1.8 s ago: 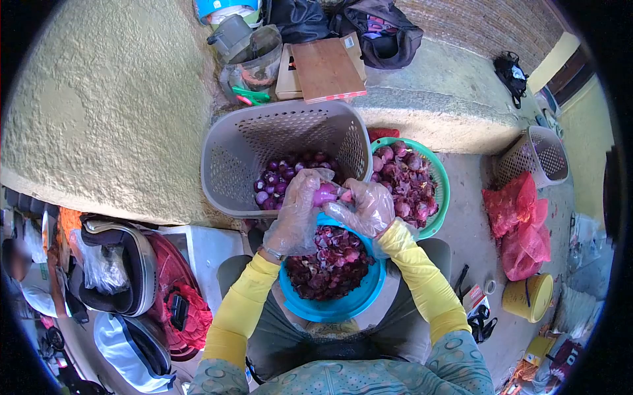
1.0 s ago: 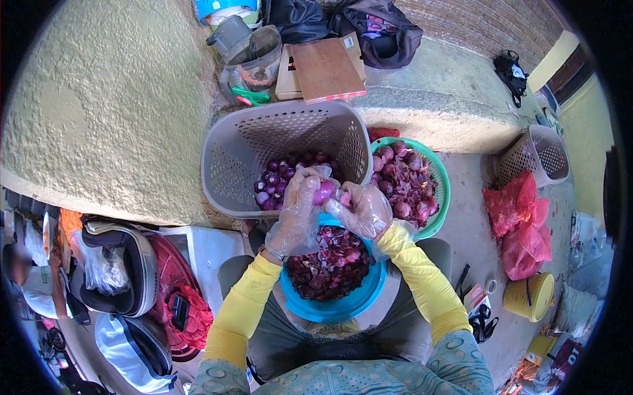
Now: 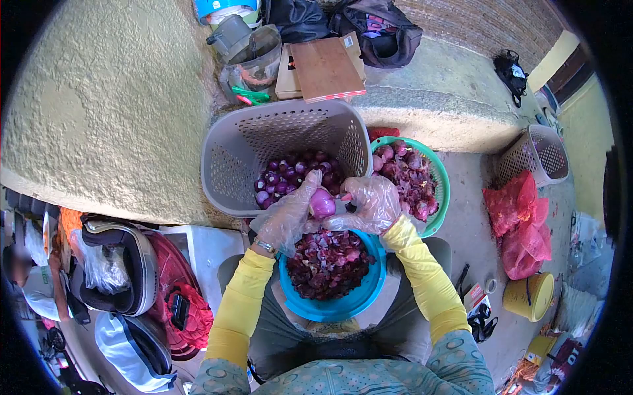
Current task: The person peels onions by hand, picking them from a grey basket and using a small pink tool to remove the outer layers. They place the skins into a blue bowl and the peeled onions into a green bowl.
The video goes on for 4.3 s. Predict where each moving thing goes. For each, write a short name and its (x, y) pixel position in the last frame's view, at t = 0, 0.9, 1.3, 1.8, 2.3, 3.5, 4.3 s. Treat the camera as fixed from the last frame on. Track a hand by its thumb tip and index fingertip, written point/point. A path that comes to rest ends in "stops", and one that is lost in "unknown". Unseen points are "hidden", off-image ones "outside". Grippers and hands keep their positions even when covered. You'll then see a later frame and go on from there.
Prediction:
peeled purple onion: (321, 202) (322, 200) (322, 197) (321, 193) (310, 187) (309, 221) (316, 217)
small pink knife: (349, 198) (351, 202) (351, 196) (364, 197) (367, 220) (343, 223) (345, 221)
left hand: (312, 170)/(327, 185) (307, 168)/(319, 174) (307, 168)/(325, 179) (303, 168)/(333, 185) (287, 162)/(313, 172) (296, 218)/(315, 193) (304, 218)/(320, 192)
right hand: (327, 224)/(352, 199) (328, 220)/(352, 198) (327, 217)/(352, 195) (326, 215)/(345, 200) (326, 253)/(348, 237) (325, 235)/(337, 228) (329, 226)/(335, 224)

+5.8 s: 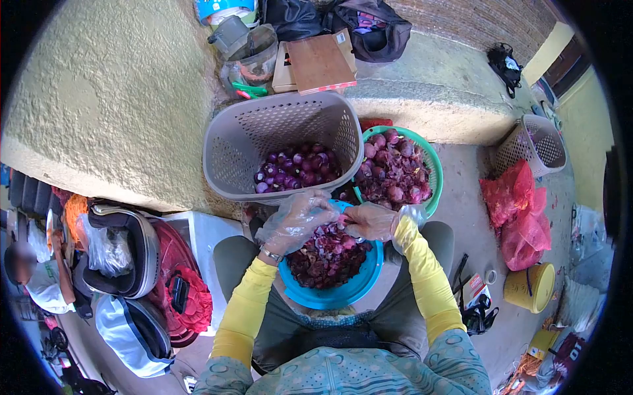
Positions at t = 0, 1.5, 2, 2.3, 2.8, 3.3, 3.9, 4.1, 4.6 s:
small pink knife: (346, 220) (427, 145) (430, 171) (432, 195) (406, 203) (364, 214) (351, 238) (352, 236) (352, 245)
unpeeled red onion: hidden hidden hidden hidden hidden (347, 226) (316, 240) stops
left hand: (331, 217)/(329, 214) (327, 239)/(333, 228) (326, 241)/(332, 219) (328, 239)/(333, 220) (333, 231)/(335, 215) (354, 250)/(343, 206) (328, 255)/(316, 226) (330, 255)/(318, 228) (328, 248)/(312, 221)
right hand: (349, 229)/(342, 225) (415, 149)/(418, 150) (418, 172)/(425, 165) (416, 187)/(430, 190) (412, 190)/(427, 186) (340, 235)/(348, 214) (331, 242)/(335, 237) (334, 240)/(338, 237) (342, 240)/(341, 236)

